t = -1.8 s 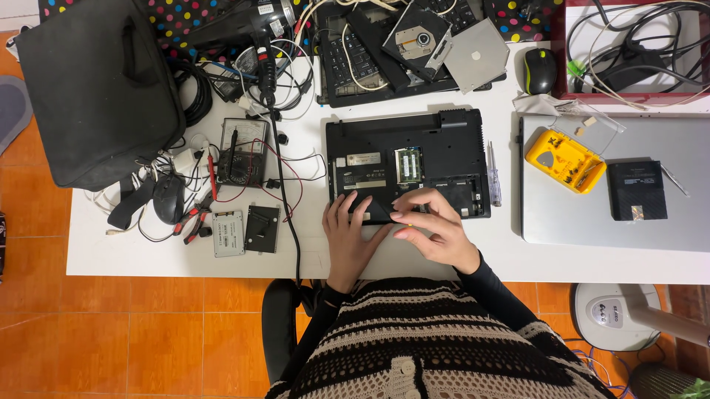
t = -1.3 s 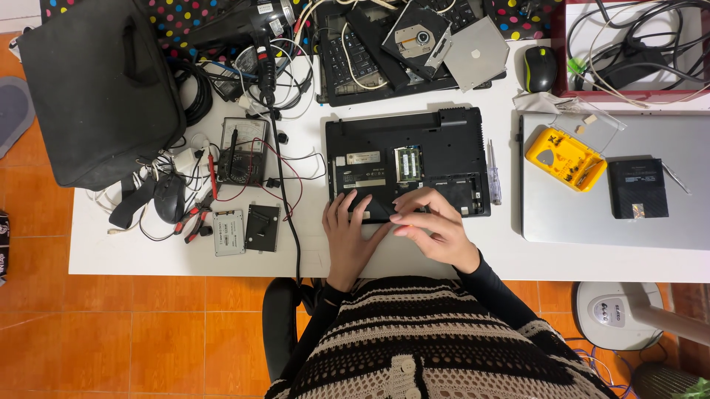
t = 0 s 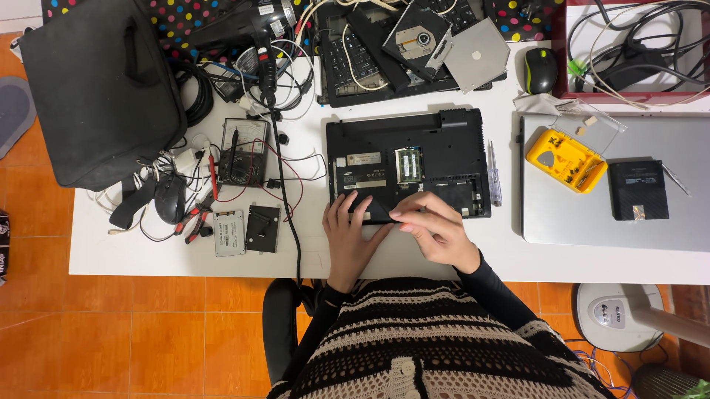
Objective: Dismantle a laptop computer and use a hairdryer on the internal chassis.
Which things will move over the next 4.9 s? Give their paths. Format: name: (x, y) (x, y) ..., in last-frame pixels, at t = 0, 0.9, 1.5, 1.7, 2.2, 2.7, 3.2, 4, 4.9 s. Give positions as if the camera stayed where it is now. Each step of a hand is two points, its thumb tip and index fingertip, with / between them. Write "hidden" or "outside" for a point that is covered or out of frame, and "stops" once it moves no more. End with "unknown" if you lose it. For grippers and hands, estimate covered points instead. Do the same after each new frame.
yellow and red handled screwdriver: (402, 223) (405, 220) (411, 208) (411, 208) (408, 209) (402, 220) (408, 212) (408, 215) (402, 222)
left hand: (390, 226)/(369, 198) (390, 226)/(369, 199) (379, 289)/(373, 234) (422, 345)/(444, 301) (470, 312)/(551, 290) (402, 262)/(399, 236) (400, 227)/(382, 202) (399, 228)/(386, 209) (393, 227)/(388, 220)
right hand: (400, 228)/(394, 218) (404, 223)/(395, 213) (412, 211)/(403, 195) (412, 208)/(404, 192) (410, 210)/(402, 198) (408, 225)/(406, 213) (407, 220)/(403, 204) (408, 225)/(404, 207) (403, 226)/(397, 212)

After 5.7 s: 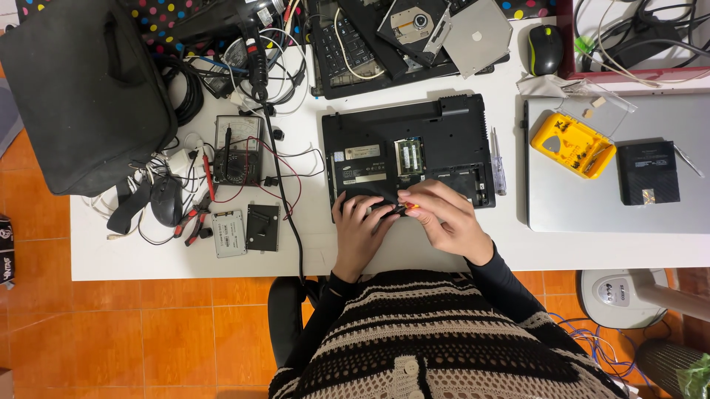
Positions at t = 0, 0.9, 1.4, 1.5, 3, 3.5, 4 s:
yellow and red handled screwdriver: (407, 207) (419, 202) (448, 191) (490, 173) hidden hidden hidden
left hand: (396, 218)/(390, 207) (394, 217)/(389, 210) (392, 212)/(387, 207) (395, 206)/(391, 202) (543, 128)/(545, 122) unknown
right hand: (408, 211)/(402, 195) (420, 203)/(421, 186) (460, 193)/(467, 173) (514, 173)/(532, 151) unknown

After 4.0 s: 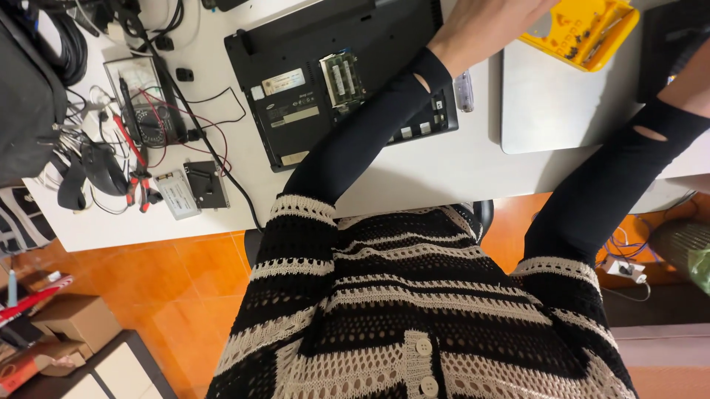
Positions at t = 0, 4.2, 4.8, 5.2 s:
black Samsung laptop: (342, 80) (327, 90) (345, 105) (363, 109)
right hand: outside outside outside (660, 85)/(686, 98)

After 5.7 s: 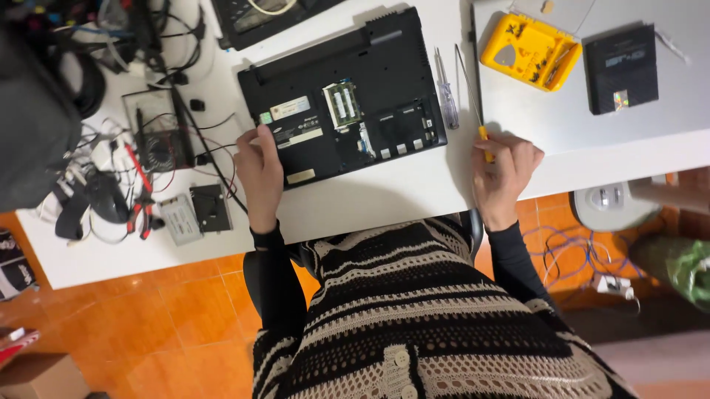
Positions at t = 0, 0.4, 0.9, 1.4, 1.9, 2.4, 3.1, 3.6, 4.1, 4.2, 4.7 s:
black Samsung laptop: (343, 101) (343, 101) (308, 78) (315, 76) (319, 75) (321, 113) (333, 107) (336, 107) (336, 100) stops
yellow and red handled screwdriver: (477, 113) (452, 108) (459, 64) stops
left hand: (265, 128)/(264, 138) (257, 158)/(233, 145) (247, 138)/(220, 121) (234, 127)/(217, 111) (222, 122)/(218, 109) (266, 137)/(238, 120) (270, 156)/(268, 143) (277, 158)/(279, 154) (277, 160)/(279, 152) stops
right hand: (478, 147)/(481, 143) (449, 142)/(451, 135) (396, 86)/(409, 53) (413, 85)/(416, 42) (431, 73)/(421, 38) (408, 71)/(401, 47) (384, 70)/(379, 50) (381, 77)/(375, 58) (384, 73)/(377, 55) stops

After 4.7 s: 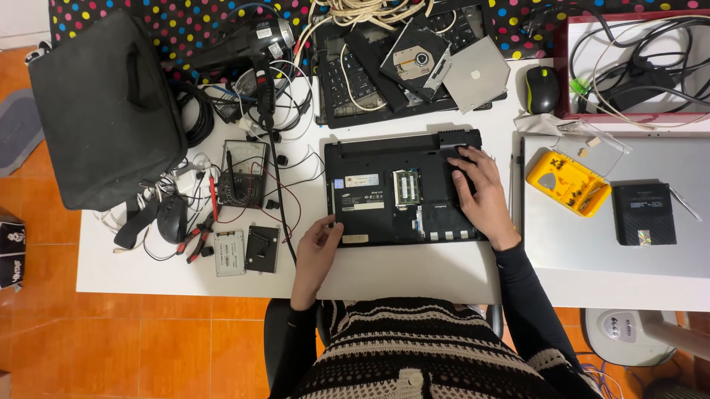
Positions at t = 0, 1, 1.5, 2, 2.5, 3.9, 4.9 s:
left hand: (341, 227)/(336, 218) (342, 220)/(334, 229) (345, 221)/(337, 232) (351, 224)/(337, 232) (351, 232)/(337, 231) (364, 237)/(335, 224) (338, 244)/(339, 227)

